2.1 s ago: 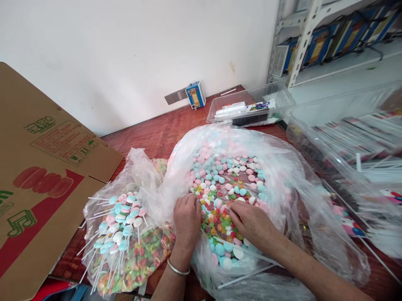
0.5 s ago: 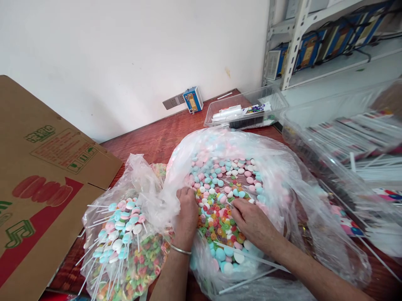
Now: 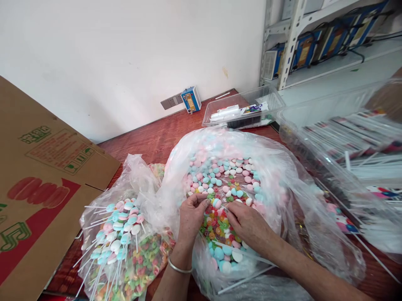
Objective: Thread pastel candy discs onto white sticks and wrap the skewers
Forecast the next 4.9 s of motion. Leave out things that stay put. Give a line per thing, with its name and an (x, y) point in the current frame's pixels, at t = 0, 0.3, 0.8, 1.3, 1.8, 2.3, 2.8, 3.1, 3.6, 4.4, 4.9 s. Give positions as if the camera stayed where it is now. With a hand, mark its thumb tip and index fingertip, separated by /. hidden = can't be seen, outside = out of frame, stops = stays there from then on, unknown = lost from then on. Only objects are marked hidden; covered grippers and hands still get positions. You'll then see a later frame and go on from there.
white stick threaded with pastel candy discs: (218, 203) (221, 203) (219, 203) (237, 187) (248, 180) (246, 182) (234, 189) (229, 196) (230, 196) (230, 195) (223, 196)
white candy disc: hidden hidden hidden hidden hidden hidden (219, 183) (215, 182) (217, 183) (225, 189) (215, 190)
left hand: (210, 199)/(209, 197) (211, 203)/(211, 194) (213, 194)/(220, 193) (207, 185)/(210, 179) (225, 189)/(232, 193) (226, 192)/(232, 190) (222, 181)/(221, 178) (216, 182)/(215, 179) (220, 184)/(219, 180) (223, 194)/(226, 187) (210, 181)/(218, 185)
right hand: (228, 210)/(229, 219) (228, 209)/(225, 217) (228, 210)/(228, 221) (242, 190)/(246, 201) (250, 181)/(255, 193) (249, 185)/(248, 194) (242, 194)/(245, 205) (236, 202)/(240, 213) (237, 202)/(242, 213) (232, 198)/(231, 206) (234, 205)/(237, 214)

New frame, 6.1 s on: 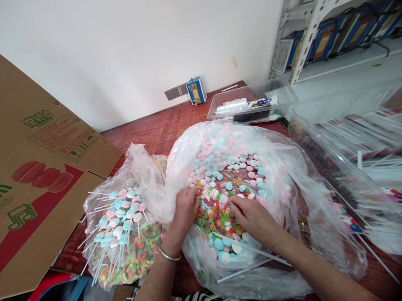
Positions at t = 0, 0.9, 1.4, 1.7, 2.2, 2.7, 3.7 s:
left hand: (196, 196)/(200, 190) (201, 200)/(202, 201) (203, 198)/(205, 196) (202, 196)/(205, 196) (201, 197)/(205, 200) (204, 194)/(202, 194) (198, 194)/(201, 193)

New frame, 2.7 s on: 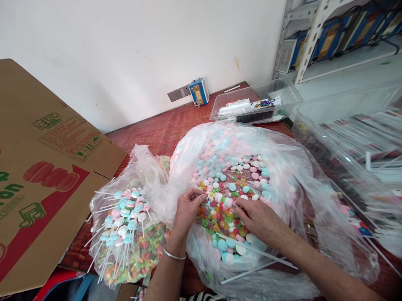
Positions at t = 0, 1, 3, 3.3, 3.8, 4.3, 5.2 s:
white stick threaded with pastel candy discs: (225, 201) (225, 201) hidden (272, 159) (272, 159) (264, 163) (263, 163)
left hand: (207, 195)/(204, 195) (201, 195)/(204, 194) (242, 189)/(250, 189) (236, 183)/(242, 182) (249, 192)/(249, 194) (238, 188)/(240, 191) (246, 185)/(252, 180)

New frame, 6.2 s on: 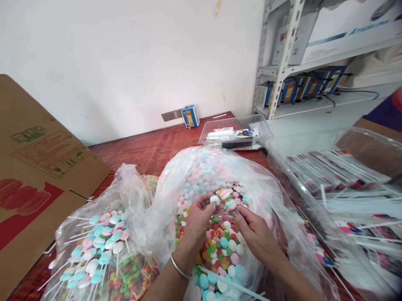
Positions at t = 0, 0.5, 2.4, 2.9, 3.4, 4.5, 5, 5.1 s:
white stick threaded with pastel candy discs: (229, 201) (220, 213) (214, 219) (213, 221) (214, 221) (150, 213) (99, 240) hidden
white and blue candy disc: (215, 200) (203, 194) hidden (199, 199) (199, 200) (148, 204) hidden hidden
left hand: (219, 201)/(216, 198) (205, 195)/(203, 192) unknown
right hand: (234, 212)/(234, 222) (227, 221)/(227, 235) (220, 232)/(217, 234) (219, 234)/(217, 236) (220, 236)/(216, 235) (214, 243)/(212, 240) (216, 234)/(218, 240) (215, 254)/(221, 264)

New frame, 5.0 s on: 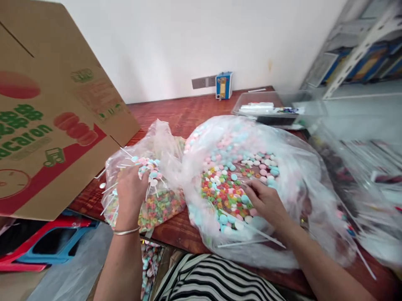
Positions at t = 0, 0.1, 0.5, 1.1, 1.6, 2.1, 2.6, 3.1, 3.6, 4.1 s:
plain white stick: hidden hidden (228, 212) (227, 208) (233, 199) (265, 168) (264, 168) (293, 169) hidden hidden
large clear plastic bag of candy discs: (248, 186) (248, 186) (248, 186) (248, 186) (248, 186) (248, 186) (240, 184) (262, 162) (235, 179) (234, 173)
left hand: (148, 170)/(146, 166) (163, 175)/(162, 168) (217, 206)/(224, 202) (220, 203)/(221, 202) (226, 235)/(247, 236) (212, 178)/(219, 171) (212, 148)/(208, 147) (260, 84)/(257, 72) (222, 136)/(216, 136) (201, 126)/(202, 126)
right hand: (243, 187)/(243, 193) (239, 202)/(243, 210) (245, 220)/(245, 226) (241, 214)/(242, 221) (234, 193)/(232, 187) (263, 172)/(260, 171) (264, 174)/(262, 178) (288, 168)/(282, 166) (275, 146)/(286, 145) (281, 133)/(275, 135)

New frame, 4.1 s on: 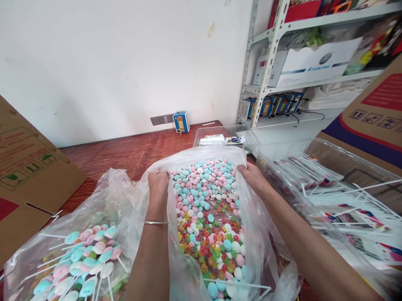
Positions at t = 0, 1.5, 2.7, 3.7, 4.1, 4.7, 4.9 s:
plain white stick: hidden (263, 198) (236, 206) (231, 204) (237, 221) (227, 211) (229, 216)
large clear plastic bag of candy discs: (210, 217) (223, 230) (210, 234) (215, 218) (216, 218) stops
left hand: (165, 173)/(167, 173) (202, 179)/(202, 173) (243, 225)/(243, 220) (183, 221)/(183, 212) (206, 245)/(207, 243) (196, 254)/(201, 253) (195, 241)/(202, 235)
right hand: (238, 166)/(234, 167) (257, 202)/(253, 197) (233, 211)/(237, 220) (227, 210)/(222, 201) (233, 225)/(227, 219) (231, 216)/(224, 216) (230, 221)/(223, 217)

